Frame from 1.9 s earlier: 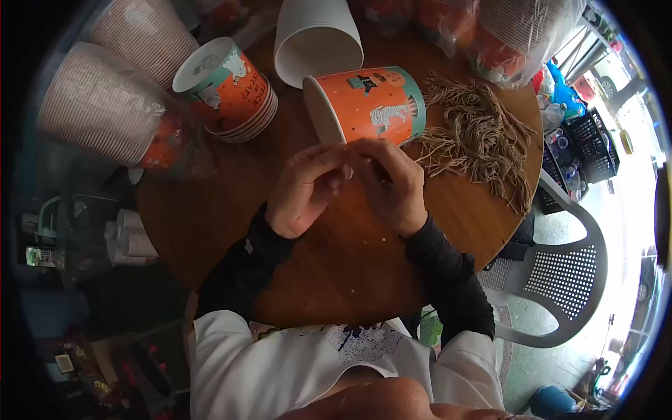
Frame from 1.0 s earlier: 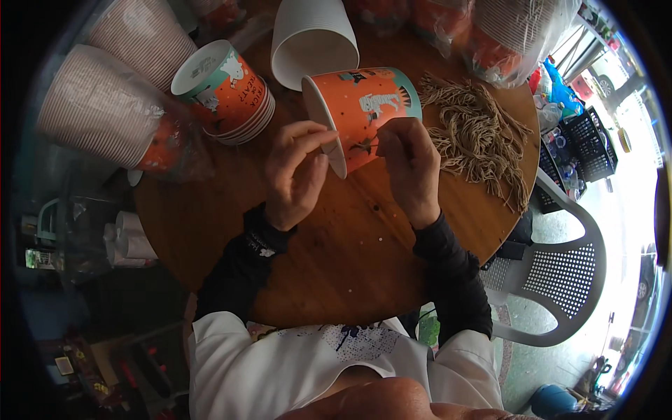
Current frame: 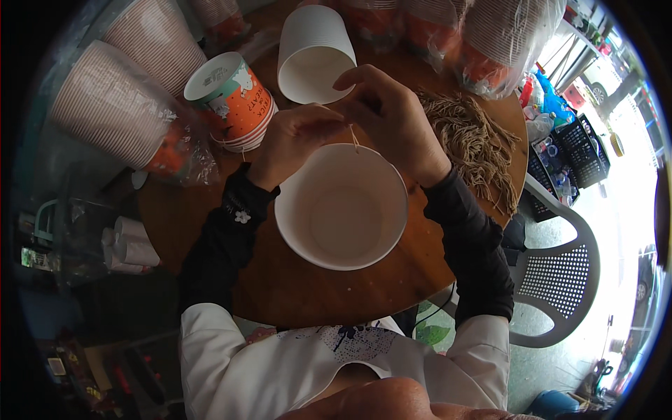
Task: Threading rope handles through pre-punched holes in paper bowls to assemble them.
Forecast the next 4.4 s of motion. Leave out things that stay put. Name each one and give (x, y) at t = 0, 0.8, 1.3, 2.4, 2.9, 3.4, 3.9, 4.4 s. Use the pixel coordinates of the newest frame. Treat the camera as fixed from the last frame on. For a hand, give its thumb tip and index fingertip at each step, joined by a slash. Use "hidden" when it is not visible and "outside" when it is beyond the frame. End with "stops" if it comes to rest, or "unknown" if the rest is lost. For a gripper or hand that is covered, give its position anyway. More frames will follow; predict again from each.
orange printed paper bowl: (341, 207) (358, 205) (335, 140) (333, 141) (333, 141) (333, 141) (339, 137) (334, 141)
tan rope handle: (353, 133) (362, 118) (365, 130) (363, 173) (362, 174) (363, 170) (389, 128) (371, 142)
left hand: (340, 127)/(345, 116) (355, 142)/(350, 139) (311, 122)/(311, 112) (358, 238)/(338, 242) (355, 223)/(339, 232) (354, 206)/(350, 204) (356, 175)/(356, 154) (335, 167)/(348, 146)
right hand: (346, 104)/(345, 88) (387, 64)/(378, 62) (444, 124)/(426, 115) (370, 222)/(360, 213) (367, 229)/(368, 218) (371, 216)/(373, 204) (428, 130)/(428, 125) (414, 155)/(405, 155)

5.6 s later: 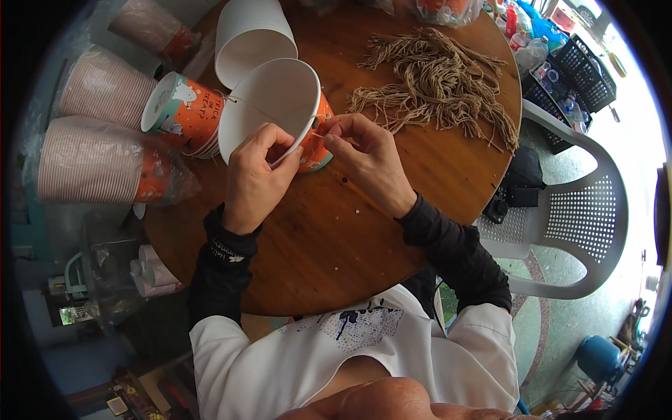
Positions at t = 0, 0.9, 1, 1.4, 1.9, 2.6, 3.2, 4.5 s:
tan rope handle: (294, 126) (313, 121) (320, 119) (324, 104) (280, 100) (286, 115) (282, 86) (283, 106)
left hand: (299, 148)/(289, 148) (305, 138)/(298, 140) (301, 131)/(296, 134) (309, 127)/(315, 120) (313, 142)/(317, 139) (286, 137)/(288, 128) (281, 135)/(289, 132) (273, 136)/(278, 136)
right hand: (330, 138)/(331, 138) (327, 130)/(334, 126) (328, 128)/(335, 125) (324, 128)/(332, 123) (330, 102)/(323, 82) (294, 129)/(289, 120) (294, 118)/(282, 109) (323, 102)/(323, 100)

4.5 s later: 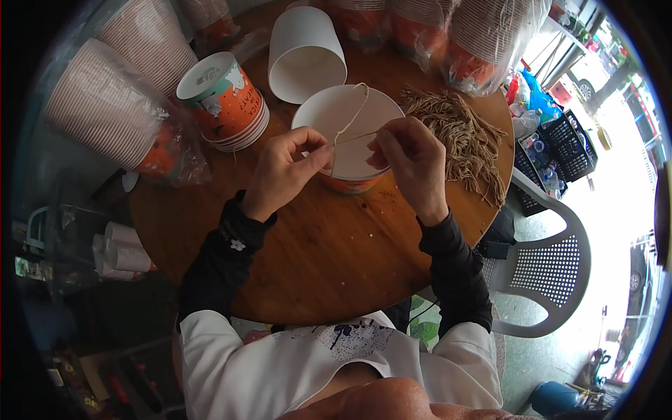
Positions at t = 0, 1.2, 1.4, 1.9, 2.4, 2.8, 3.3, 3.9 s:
orange printed paper bowl: (350, 136) (368, 135) (366, 135) (367, 135) (368, 135) (368, 139) (365, 139) (358, 156)
tan rope handle: (348, 126) (376, 128) (378, 125) (381, 119) (373, 127) (382, 119) (365, 141) (368, 148)
left hand: (331, 149)/(332, 150) (339, 144)/(339, 136) (342, 147)/(344, 141) (339, 144)/(346, 142) (338, 141)/(347, 142) (343, 156)/(344, 152) (346, 169)/(348, 162) (352, 166)/(348, 165)
right hand: (384, 135)/(382, 133) (359, 156)/(358, 148) (358, 157)/(359, 148) (358, 153)/(363, 143) (356, 156)/(356, 146) (369, 147)/(368, 142) (375, 139)/(377, 134) (391, 139)/(385, 124)

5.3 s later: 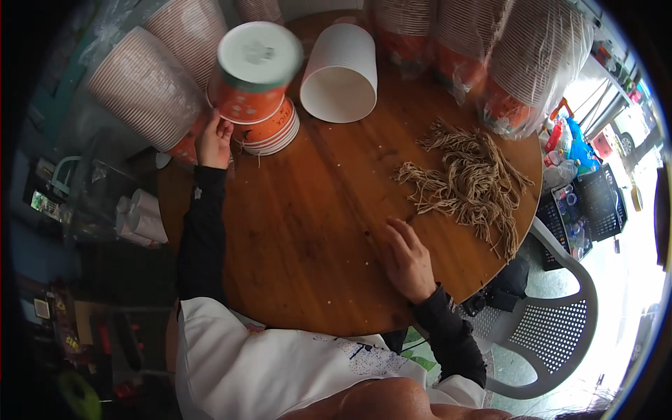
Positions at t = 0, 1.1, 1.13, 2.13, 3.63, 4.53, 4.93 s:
orange printed paper bowl: (254, 73) (248, 93) stops
orange printed paper bowl: hidden hidden hidden (344, 93) (334, 151) (332, 139) (346, 151)
tan rope handle: hidden hidden hidden hidden hidden (431, 198) (399, 178)
left hand: (215, 113)/(217, 112) (327, 162)/(323, 185) (327, 158)/(325, 180) (320, 113)/(312, 108) (307, 192)/(295, 196) (327, 205)/(331, 187) (357, 210)/(360, 193)
right hand: (385, 242)/(387, 226) (386, 321)/(328, 398) (386, 318)/(323, 395) (381, 100)/(389, 99) (428, 197)/(437, 197) (438, 183)/(438, 183) (407, 180)/(404, 178)

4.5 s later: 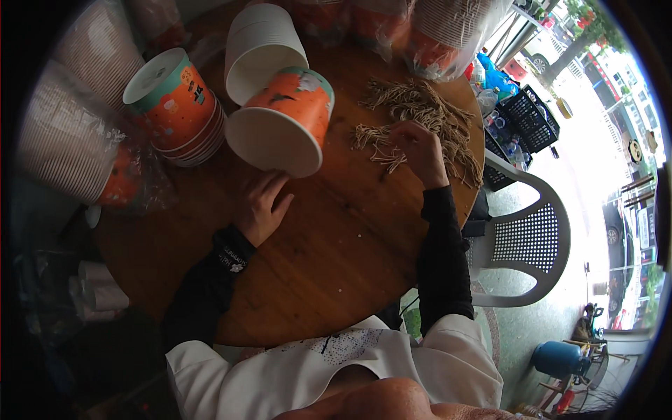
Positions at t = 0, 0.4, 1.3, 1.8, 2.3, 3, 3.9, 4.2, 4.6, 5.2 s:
orange printed paper bowl: (281, 121) (307, 126) (291, 134) (292, 115) (292, 115) (292, 115) (302, 125) (295, 127) (295, 115) (284, 117)
tan rope handle: (391, 153) (361, 142) (347, 146) (324, 176) (321, 181) (322, 171) (316, 172) (316, 175) (347, 140) (364, 127)
left hand: (289, 195)/(288, 174) (328, 188)/(326, 169) (315, 181)/(305, 165) (309, 184)/(300, 195) (316, 181)/(315, 182) (300, 178)/(289, 167) (317, 179)/(313, 167) (307, 175)/(310, 169) (300, 172)/(301, 165) (287, 171)/(289, 170)
right hand: (393, 137)/(393, 138) (369, 141)/(365, 140) (362, 145)/(359, 141) (340, 176)/(337, 169) (332, 184)/(332, 178) (332, 174)/(331, 173) (323, 169)/(328, 165) (322, 173)/(325, 167) (390, 123)/(391, 114) (346, 149)/(340, 135)

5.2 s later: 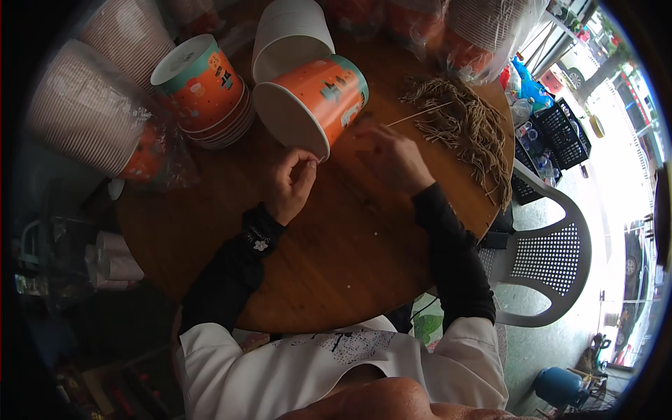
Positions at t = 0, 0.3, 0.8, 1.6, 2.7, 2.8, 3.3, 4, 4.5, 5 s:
orange printed paper bowl: (312, 105) (306, 108) (284, 135) (303, 114) (312, 111) (311, 111) (309, 112) (311, 111) (323, 117) (322, 114)
tan rope handle: (395, 123) (389, 126) (382, 150) (333, 162) (358, 168) (358, 173) (343, 164) (337, 142) (349, 182) (344, 181)
left hand: (313, 160)/(315, 159) (317, 166)/(321, 164) (292, 152)/(295, 144) (304, 150)/(311, 144) (337, 156)/(340, 156) (327, 143)/(335, 147) (327, 143)/(333, 146) (315, 136)/(316, 141) (331, 151)/(338, 156) (328, 150)/(333, 152)
right hand: (376, 144)/(371, 129) (340, 166)/(337, 158) (336, 197)/(337, 190) (341, 167)/(341, 154) (363, 149)/(364, 138) (368, 146)/(371, 134) (353, 158)/(353, 145) (355, 152)/(357, 144) (345, 157)/(346, 144) (344, 157)/(344, 150)

